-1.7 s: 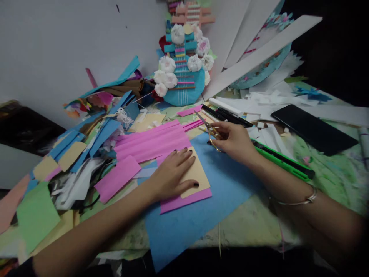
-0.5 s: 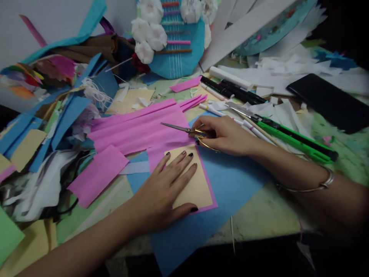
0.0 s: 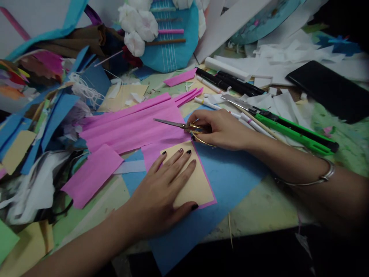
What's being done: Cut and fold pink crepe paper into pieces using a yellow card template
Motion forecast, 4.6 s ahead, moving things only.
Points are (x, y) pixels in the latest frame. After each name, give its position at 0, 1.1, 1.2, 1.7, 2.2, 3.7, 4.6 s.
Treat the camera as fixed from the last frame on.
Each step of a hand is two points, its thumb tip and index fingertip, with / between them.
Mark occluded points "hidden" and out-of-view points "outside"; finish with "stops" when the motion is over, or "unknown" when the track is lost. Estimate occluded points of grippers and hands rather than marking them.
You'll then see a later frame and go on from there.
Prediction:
gold-handled scissors: (187, 127) (186, 127) (186, 127) (186, 128) (186, 127) (220, 119) (207, 149)
left hand: (192, 200)/(196, 164) (198, 211)/(201, 168) (198, 212)/(201, 168) (198, 213)/(204, 169) (196, 212)/(202, 168) (198, 210)/(204, 167) (200, 218)/(204, 168)
right hand: (197, 136)/(189, 131) (198, 136)/(190, 131) (198, 136)/(189, 131) (199, 136)/(189, 131) (199, 137)/(190, 131) (210, 129)/(207, 126) (208, 165)/(205, 151)

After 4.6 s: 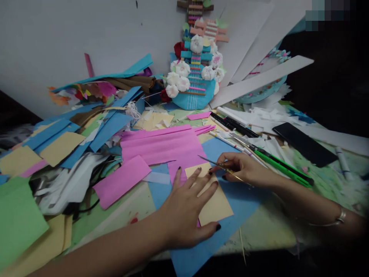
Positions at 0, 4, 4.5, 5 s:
gold-handled scissors: (224, 168) hidden hidden (217, 268)
left hand: (216, 228)/(219, 184) (196, 214)/(204, 196) (189, 222)/(204, 194) (187, 231)/(204, 193)

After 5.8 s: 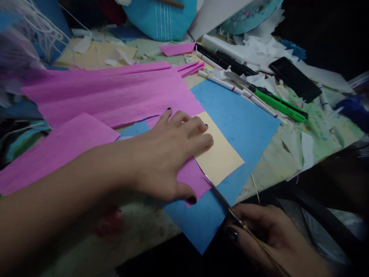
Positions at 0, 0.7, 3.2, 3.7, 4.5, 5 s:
gold-handled scissors: (236, 218) (235, 216) (274, 123) (252, 106) (234, 85) (233, 92)
yellow card template: (214, 149) (214, 150) (218, 147) (213, 144) (212, 137) (213, 137)
left hand: (196, 193)/(208, 149) (196, 194)/(208, 149) (247, 207)/(217, 150) (208, 152)/(213, 150) (210, 140)/(215, 129) (210, 141)/(212, 127)
right hand: (221, 227)/(235, 249) (217, 232)/(224, 241) (287, 96)/(266, 117) (256, 96)/(237, 114) (237, 87)/(230, 99) (248, 99)/(231, 105)

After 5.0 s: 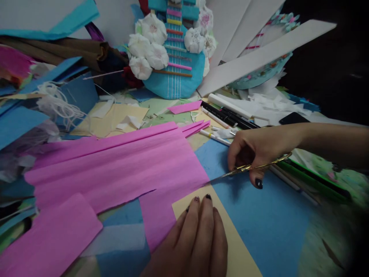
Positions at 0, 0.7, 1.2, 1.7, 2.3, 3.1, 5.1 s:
gold-handled scissors: (241, 169) (232, 173) (231, 173) (237, 176) (241, 170) (247, 174) (240, 177)
yellow card template: (218, 235) (218, 236) (218, 236) (220, 239) (214, 236) (216, 244) hidden
left hand: (213, 244)/(217, 213) (212, 243)/(216, 215) (213, 243)/(218, 215) (211, 245)/(219, 213) (211, 246)/(230, 225) (229, 231)/(261, 201) unknown
right hand: (261, 192)/(239, 180) (250, 175)/(226, 170) (246, 176)/(223, 172) (249, 182)/(232, 179) (257, 186)/(238, 181) (273, 196)/(240, 185) (259, 207)/(239, 181)

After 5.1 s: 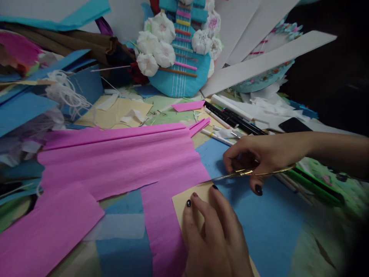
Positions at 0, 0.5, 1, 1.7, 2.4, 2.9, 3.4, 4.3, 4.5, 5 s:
gold-handled scissors: (240, 174) (239, 172) (240, 174) (240, 172) (238, 172) (251, 159) (232, 162) (246, 165) stops
yellow card template: hidden hidden (209, 228) (209, 228) (209, 227) (209, 228) (217, 237) hidden hidden hidden
large pink crepe paper sheet: (131, 165) (131, 165) (131, 165) (131, 165) (131, 165) (131, 165) (131, 165) (153, 160) (155, 158) (156, 167)
right hand: (258, 202)/(238, 178) (249, 194)/(237, 180) (250, 199)/(239, 180) (243, 192)/(236, 180) (240, 191)/(235, 182) (253, 172)/(245, 163) (260, 193)/(245, 192) (207, 171)/(208, 172) (195, 163)/(200, 164) (203, 169)/(197, 160)

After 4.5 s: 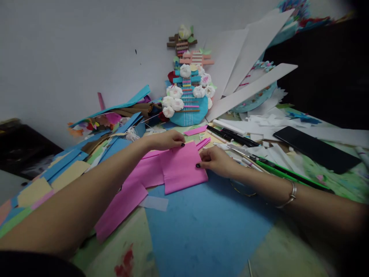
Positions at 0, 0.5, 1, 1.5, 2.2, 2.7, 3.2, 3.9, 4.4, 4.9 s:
large pink crepe paper sheet: (174, 168) (175, 174) (173, 179) (174, 176) (178, 183) (179, 185) (180, 192) (185, 198) (184, 199) (185, 203)
left hand: (185, 145)/(180, 149) (186, 152)/(179, 158) (187, 158)/(186, 157) (181, 152)/(180, 153) (184, 150)/(182, 152) (186, 156)/(181, 153) (187, 160)/(182, 155) (189, 169)/(187, 164) (190, 169)/(188, 164) (192, 172)/(190, 169)
right hand: (196, 167)/(200, 168) (201, 171)/(198, 166) (213, 180)/(200, 184) (208, 176)/(209, 176) (217, 177)/(221, 171) (220, 177)/(220, 178) (224, 176)/(222, 177) (229, 169)/(238, 183) (230, 172)/(222, 161) (232, 174)/(223, 158)

